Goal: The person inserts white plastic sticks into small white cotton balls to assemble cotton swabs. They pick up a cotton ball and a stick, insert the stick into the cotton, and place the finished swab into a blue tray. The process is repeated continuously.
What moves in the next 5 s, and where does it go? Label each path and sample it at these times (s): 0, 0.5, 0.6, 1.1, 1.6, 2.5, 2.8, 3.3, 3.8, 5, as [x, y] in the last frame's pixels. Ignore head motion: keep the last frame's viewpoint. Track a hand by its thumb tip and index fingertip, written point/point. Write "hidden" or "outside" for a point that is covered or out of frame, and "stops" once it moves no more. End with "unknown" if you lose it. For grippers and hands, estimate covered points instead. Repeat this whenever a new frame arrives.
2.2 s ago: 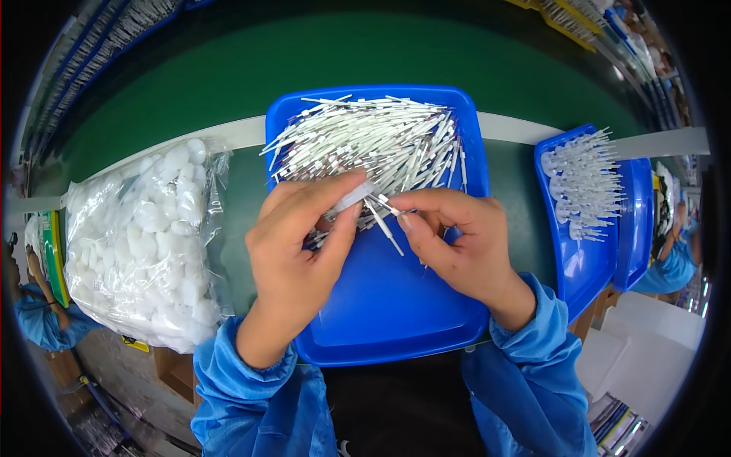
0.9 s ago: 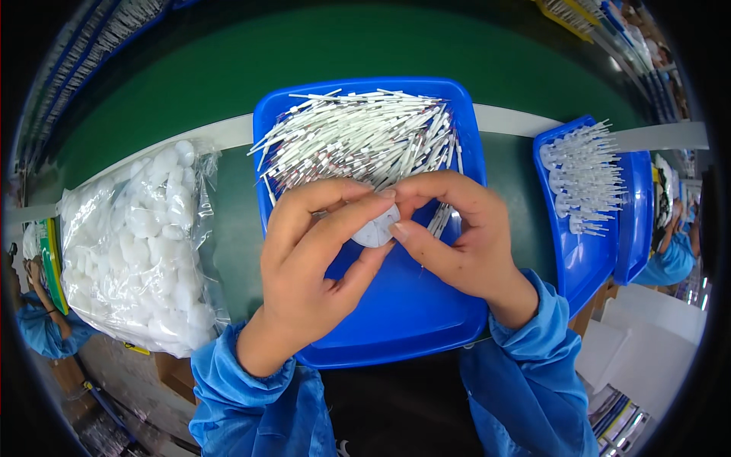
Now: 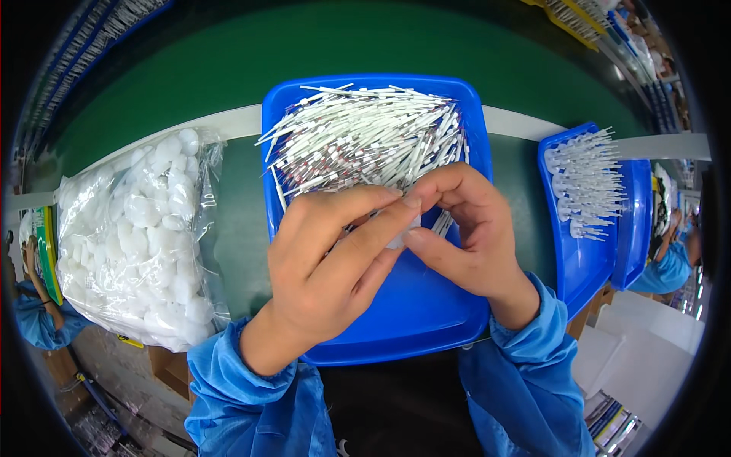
white round plastic disc: [401, 232] [408, 252] [417, 266] [354, 208] [370, 203] [382, 209] [372, 211] [384, 220] [398, 234] [388, 224]
thin white stick: hidden hidden hidden [361, 273] [383, 263] hidden hidden hidden hidden hidden
thin white stick: hidden hidden hidden [370, 267] [400, 256] [391, 245] [400, 249] hidden hidden hidden
thin white stick: hidden hidden hidden hidden [424, 220] [416, 210] [403, 204] hidden hidden hidden
left hand: [386, 242]/[405, 206] [402, 267]/[433, 249] [411, 284]/[442, 270] [355, 218]/[363, 185] [365, 217]/[370, 175] [364, 221]/[383, 185] [362, 229]/[374, 187] [390, 246]/[385, 191] [384, 247]/[400, 211] [389, 245]/[393, 199]
right hand: [406, 238]/[409, 196] [420, 264]/[429, 230] [433, 265]/[439, 241] [432, 174]/[422, 161] [422, 228]/[417, 212] [395, 219]/[407, 210] [397, 213]/[408, 204] [410, 227]/[415, 195] [413, 243]/[412, 202] [423, 202]/[419, 190]

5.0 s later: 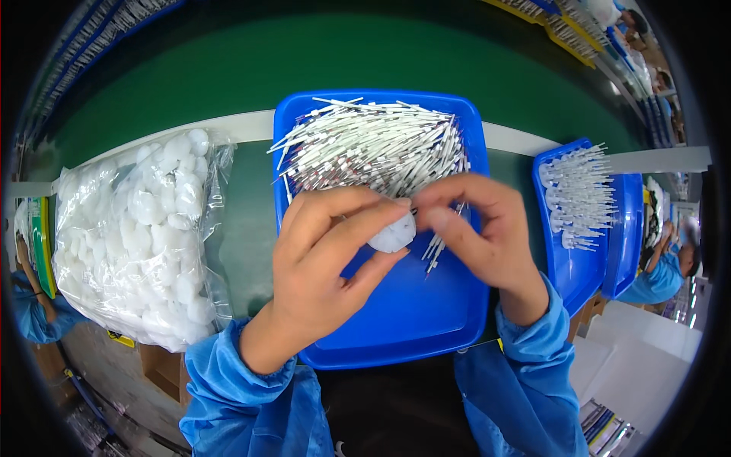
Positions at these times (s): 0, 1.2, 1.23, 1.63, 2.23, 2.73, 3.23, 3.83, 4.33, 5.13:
white round plastic disc: [392, 231] [374, 207] [374, 208] [378, 213] [370, 204] [383, 207] [381, 219] [394, 237] [406, 243] [370, 222]
thin white stick: hidden [376, 263] [378, 264] [378, 271] [385, 261] hidden hidden hidden hidden [349, 287]
thin white stick: hidden [389, 255] [390, 256] [388, 264] [389, 255] [398, 251] [406, 257] hidden hidden [356, 284]
thin white stick: hidden [404, 250] [406, 251] [407, 256] [408, 241] [412, 237] hidden hidden hidden [370, 278]
thin white stick: hidden [468, 206] [460, 215] [429, 218] [420, 222] [420, 220] [406, 220] hidden hidden [378, 278]
left hand: [392, 251]/[398, 207] [370, 224]/[382, 180] [370, 224]/[382, 180] [373, 228]/[384, 192] [364, 224]/[377, 184] [370, 229]/[388, 188] [369, 239]/[384, 202] [396, 257]/[403, 210] [394, 257]/[411, 221] [358, 220]/[378, 203]
right hand: [425, 211]/[422, 199] [444, 198]/[445, 187] [439, 212]/[438, 200] [431, 217]/[428, 206] [421, 232]/[417, 212] [413, 234]/[416, 219] [407, 230]/[411, 218] [411, 244]/[415, 205] [414, 251]/[417, 207] [438, 228]/[434, 222]

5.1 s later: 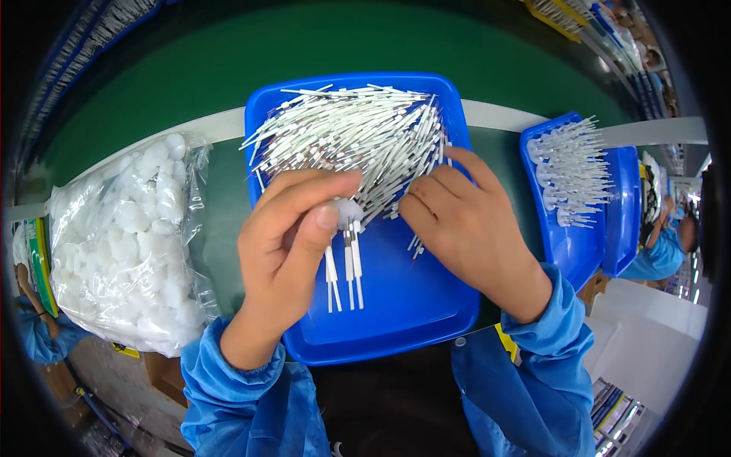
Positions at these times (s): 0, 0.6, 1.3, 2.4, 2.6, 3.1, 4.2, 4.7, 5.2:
white round plastic disc: [345, 211] [349, 191] [353, 191] [368, 208] [358, 211] [378, 226] [376, 284] [376, 285] [387, 295]
thin white stick: [358, 268] [385, 236] hidden hidden hidden hidden hidden hidden hidden
left hand: [331, 210]/[353, 191] [336, 213]/[339, 165] [345, 212]/[347, 175] [372, 233]/[359, 183] [369, 241]/[355, 183] [368, 242]/[389, 200] [345, 291]/[376, 259] [346, 302]/[356, 290] [365, 309]/[372, 295]
right hand: [422, 213]/[418, 207] [408, 221]/[396, 199] [391, 215]/[395, 201] [395, 222]/[395, 194] [414, 208]/[409, 173] [383, 236]/[387, 192] [406, 283]/[403, 266] [406, 289]/[399, 276] [405, 307]/[402, 296]

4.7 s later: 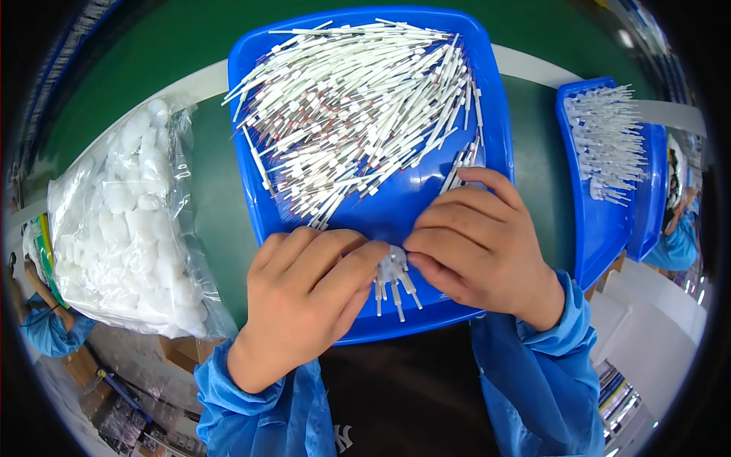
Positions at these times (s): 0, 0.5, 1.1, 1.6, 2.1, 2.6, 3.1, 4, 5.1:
white round plastic disc: [391, 260] [402, 273] [410, 250] [405, 253] [404, 253] [557, 232] [584, 202] [594, 199] [594, 199]
left hand: [357, 274]/[367, 261] [378, 282]/[386, 267] [380, 265]/[390, 252] [365, 258]/[389, 240] [368, 264]/[379, 255] [323, 250]/[327, 245] [335, 240]/[338, 235] [370, 283]/[376, 266] [354, 292]/[357, 285]
right hand: [426, 260]/[418, 246] [424, 281]/[421, 269] [428, 271]/[427, 253] [426, 267]/[425, 250] [423, 266]/[423, 252] [547, 248]/[560, 240] [576, 215]/[580, 224] [459, 240]/[450, 228] [478, 202]/[488, 188]

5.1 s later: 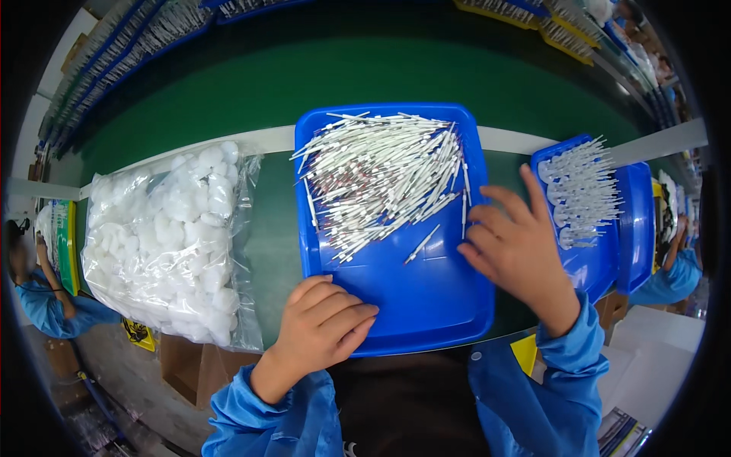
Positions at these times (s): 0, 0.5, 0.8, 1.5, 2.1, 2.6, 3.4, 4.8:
clear plastic bag of white discs: [171, 242] [171, 242] [171, 242] [171, 242] [163, 257] [159, 255] [158, 249] [142, 266]
left hand: [367, 318]/[370, 311] [375, 320]/[379, 306] [176, 257]/[165, 237] [178, 304]/[175, 304] [166, 302]/[163, 292] [173, 321]/[161, 311] [154, 230]/[142, 217] [166, 239]/[132, 222]
right hand: [467, 249]/[474, 236] [428, 261]/[414, 238] [424, 236]/[415, 218] [276, 298]/[251, 283] [152, 211]/[160, 192] [167, 189]/[176, 175] [161, 184]/[169, 175] [145, 201]/[153, 191]

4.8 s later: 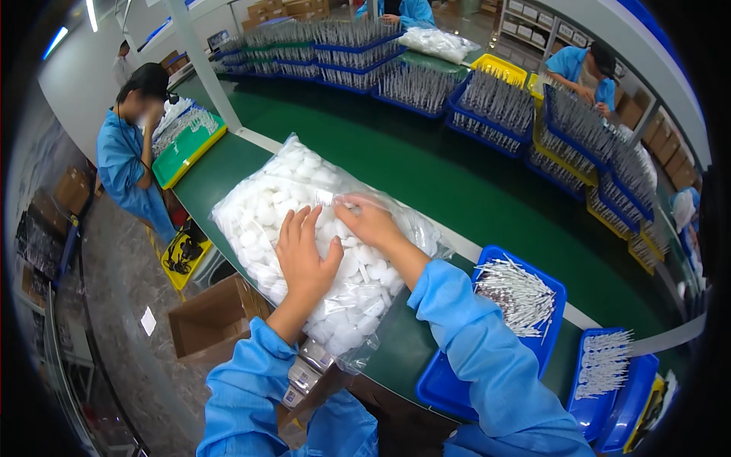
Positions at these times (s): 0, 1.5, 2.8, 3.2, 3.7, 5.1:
handful of white plastic discs: hidden [327, 234] [336, 240] [348, 225] [371, 220] [517, 373]
left hand: [334, 243]/[317, 209] [336, 241]/[313, 209] [353, 246]/[317, 204] [354, 225]/[332, 182] [372, 209]/[358, 165] [508, 399]/[528, 390]
right hand: [336, 204]/[337, 200] [322, 207]/[332, 204] [327, 203]/[315, 211] [344, 179]/[329, 190] [371, 165]/[352, 176] [543, 373]/[520, 356]

